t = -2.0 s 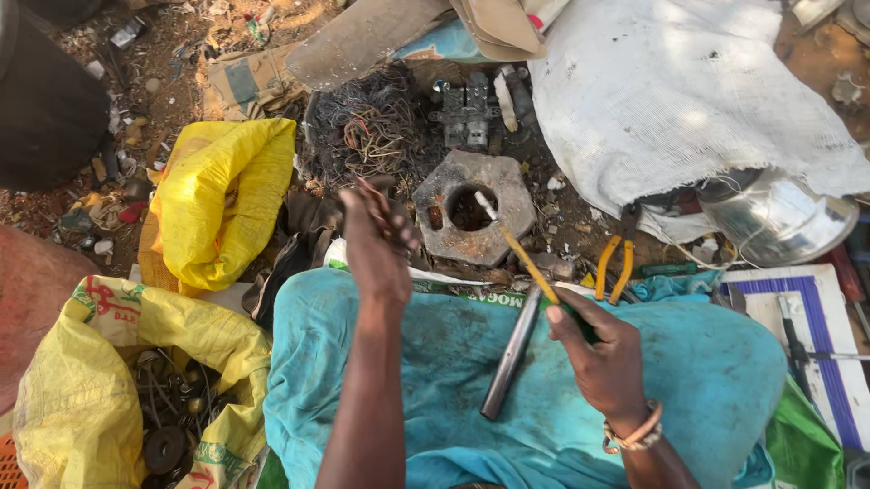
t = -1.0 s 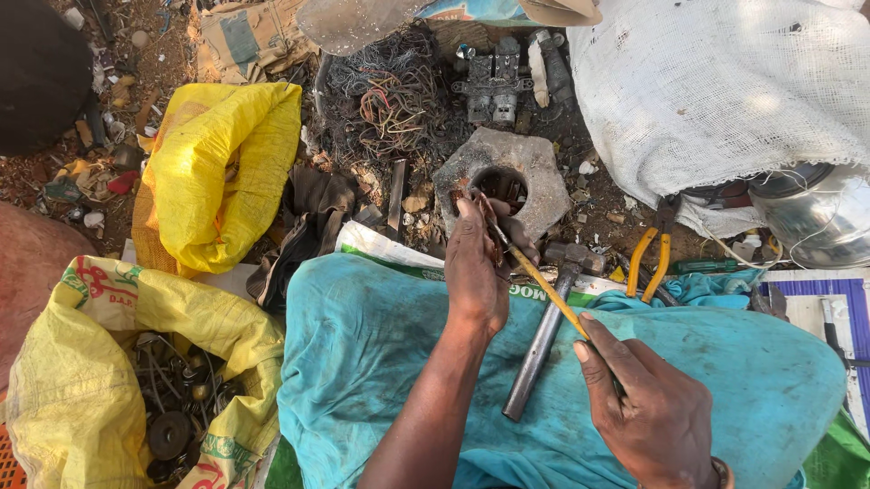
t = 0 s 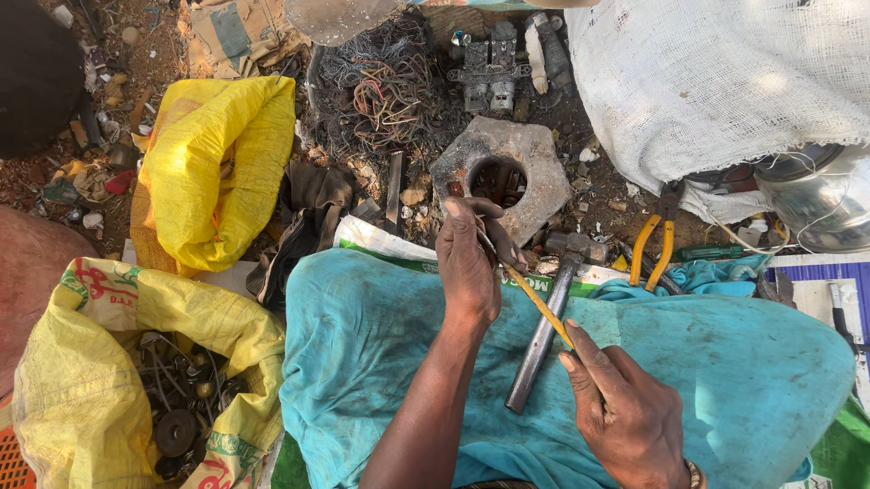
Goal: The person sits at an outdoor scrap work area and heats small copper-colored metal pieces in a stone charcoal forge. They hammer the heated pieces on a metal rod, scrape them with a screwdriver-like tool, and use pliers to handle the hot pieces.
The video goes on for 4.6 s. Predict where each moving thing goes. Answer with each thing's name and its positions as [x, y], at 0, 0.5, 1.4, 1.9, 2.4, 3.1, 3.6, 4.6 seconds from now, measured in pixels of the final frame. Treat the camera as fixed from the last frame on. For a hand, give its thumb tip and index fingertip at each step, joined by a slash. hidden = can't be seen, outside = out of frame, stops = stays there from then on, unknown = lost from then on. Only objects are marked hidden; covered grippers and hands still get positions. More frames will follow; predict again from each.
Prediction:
small copper-colored metal piece: [485, 236] [483, 238] [474, 218] [480, 235] [463, 220] [464, 240] [463, 249] [458, 244]
screwdriver with yellow shaft and green handle: [555, 321] [553, 323] [536, 335] [551, 327] [526, 342] [544, 334] stops
left hand: [447, 207]/[492, 221] [434, 214]/[489, 228] [428, 208]/[486, 231] [426, 209]/[482, 232] [426, 202]/[478, 234] [432, 227]/[472, 220] [406, 213]/[467, 236] [417, 222]/[466, 245]
right hand: [564, 365]/[573, 322] [570, 376]/[576, 329] [570, 366]/[534, 352] [564, 366]/[571, 329] [564, 364]/[520, 364] [597, 375]/[553, 371] [577, 381]/[580, 337] [575, 382]/[579, 346]

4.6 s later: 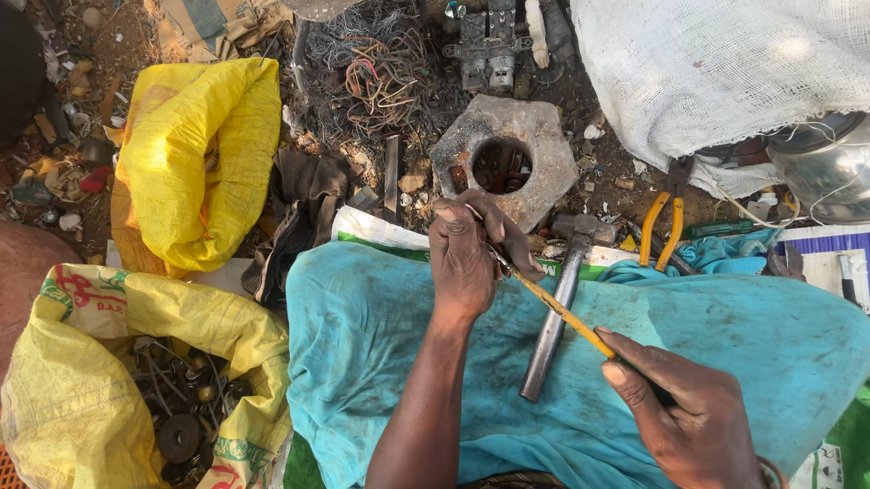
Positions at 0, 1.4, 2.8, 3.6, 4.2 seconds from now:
small copper-colored metal piece: [487, 236] [428, 233] [419, 232] [407, 235] [425, 231]
screwdriver with yellow shaft and green handle: [579, 326] [509, 322] [508, 318] [494, 320] [508, 323]
left hand: [444, 214]/[492, 236] [380, 206]/[437, 227] [363, 202]/[418, 209] [347, 210]/[402, 221] [378, 200]/[423, 207]
right hand: [611, 373]/[613, 335] [541, 345]/[515, 329] [523, 357]/[525, 321] [506, 365]/[520, 329] [514, 369]/[529, 330]

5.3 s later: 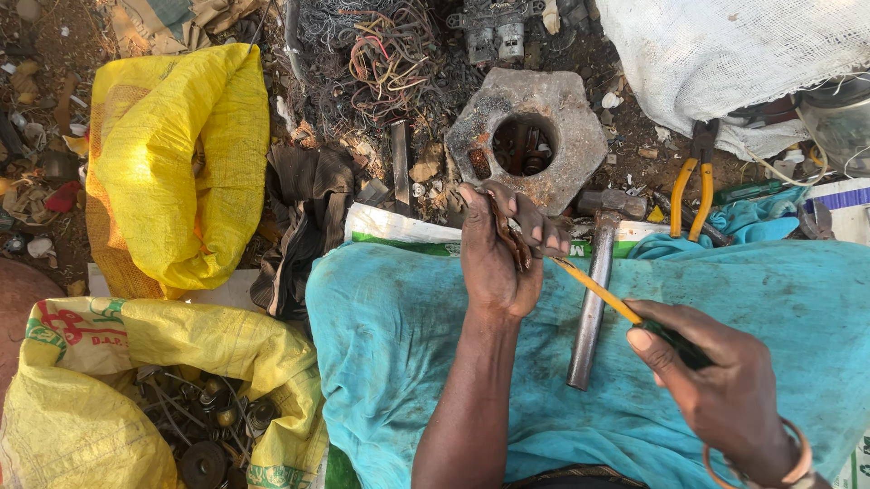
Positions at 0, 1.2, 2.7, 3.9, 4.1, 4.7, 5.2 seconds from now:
small copper-colored metal piece: [508, 232] [508, 198] [520, 182] [512, 185] [512, 185] [512, 185] hidden
screwdriver with yellow shaft and green handle: [613, 302] [600, 281] [548, 304] [545, 312] stops
flat steel chisel: [400, 162] [400, 162] [400, 162] [396, 145] [382, 133] [437, 100] [510, 137]
left hand: [459, 193]/[510, 214] [516, 214]/[522, 171] [533, 180]/[529, 166] [415, 153]/[391, 157] [407, 152]/[380, 152] [461, 115]/[447, 77] [506, 170]/[513, 123]
right hand: [636, 342]/[637, 308] [628, 323]/[625, 293] [548, 318]/[547, 309] [544, 319]/[546, 306] [540, 319]/[545, 311] [559, 308]/[564, 291] [556, 302]/[569, 264]

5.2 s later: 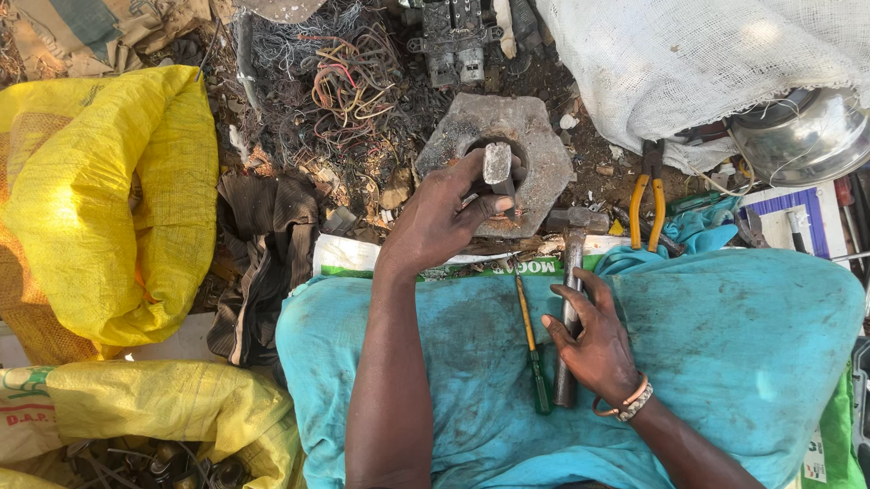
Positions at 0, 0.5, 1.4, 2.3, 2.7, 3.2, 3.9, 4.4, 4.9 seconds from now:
hammer with steel handle: [571, 306] [571, 306] [571, 306] [571, 306] [571, 306] [571, 306] [653, 308] [717, 257] outside
flat steel chisel: [499, 170] [520, 176] [565, 202] [544, 204] [538, 203] [564, 196] [553, 203] [560, 206] [554, 200]
left hand: [501, 205]/[505, 159] [517, 206]/[510, 156] [539, 230]/[556, 177] [473, 212]/[489, 198] [494, 227]/[510, 189] [551, 229]/[556, 175] [545, 236]/[548, 181] [547, 237]/[556, 183] [543, 235]/[549, 181]
right hand: [546, 325]/[555, 286] [548, 326]/[556, 282] [550, 237]/[584, 172] [543, 209]/[574, 149] [537, 213]/[561, 155] [561, 232]/[628, 165] [626, 314]/[638, 283] [674, 320]/[714, 256] [852, 359]/outside

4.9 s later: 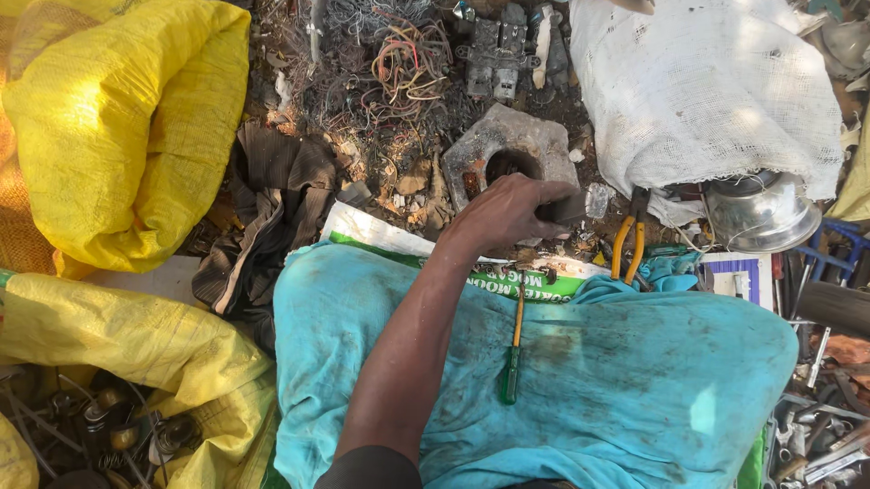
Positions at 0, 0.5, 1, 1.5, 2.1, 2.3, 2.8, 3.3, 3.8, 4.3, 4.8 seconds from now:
small copper-colored metal piece: hidden hidden hidden hidden [506, 211] [506, 211] [509, 207] [527, 165] [543, 160] [561, 163] [564, 164]
hammer with steel handle: [837, 307] [821, 354] [806, 399] [666, 308] [572, 327] [569, 327] [554, 317] stops
flat steel chisel: [576, 205] [575, 208] [568, 208] [559, 212] [436, 157] [422, 190] stops
yellow-handled pliers: [631, 236] [631, 236] [631, 236] [631, 236] [631, 236] [631, 236] [635, 219] [653, 212] [583, 222] [599, 205] [599, 205]
left hand: [558, 236]/[571, 190] [557, 237]/[570, 194] [554, 237]/[568, 192] [556, 239]/[555, 207] [442, 185]/[421, 167] [422, 193]/[406, 181] [495, 207]/[494, 178] [522, 178]/[509, 168] [553, 163]/[539, 147] [565, 173]/[566, 156] [569, 168]/[569, 146]
right hand: [812, 351]/outside [834, 360]/outside [798, 359]/[849, 336] [626, 334]/[648, 320] [558, 325]/[574, 316] [563, 315]/[585, 307] [606, 224]/[650, 210] [650, 226]/[637, 213] [586, 235]/[577, 214] [593, 221]/[596, 187] [588, 220]/[604, 194]

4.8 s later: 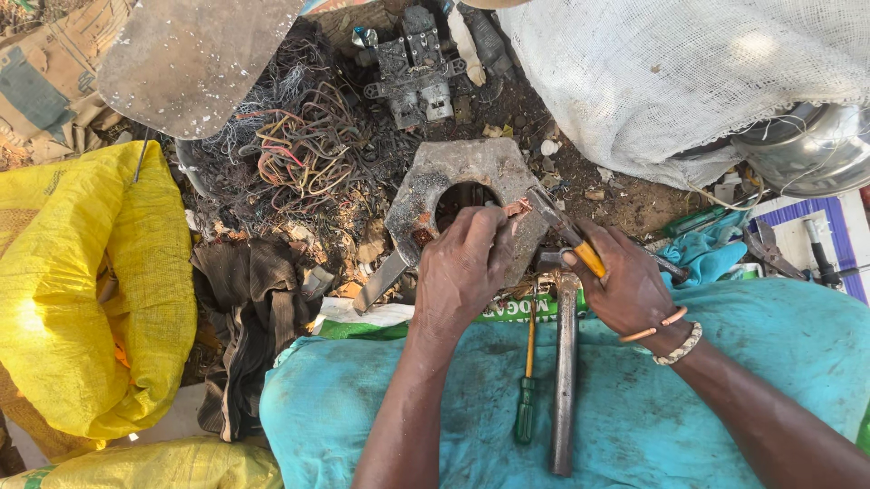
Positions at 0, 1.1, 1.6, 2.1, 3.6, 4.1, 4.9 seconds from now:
small copper-colored metal piece: [514, 209] [532, 191] [532, 187] [531, 191] [585, 246] [521, 248] [507, 239]
yellow-handled pliers: [574, 240] [591, 217] [591, 221] [592, 224] [618, 188] stops
left hand: [509, 232]/[498, 209] [528, 242]/[526, 214] [521, 229]/[517, 209] [525, 232]/[519, 214] [565, 255]/[569, 239] [523, 250]/[508, 224] [489, 253]/[471, 241]
right hand: [566, 259]/[580, 218] [605, 244]/[609, 200] [582, 237]/[587, 211] [578, 243]/[581, 233] [630, 227]/[611, 224] [624, 213]/[603, 206] [529, 302]/[519, 298]

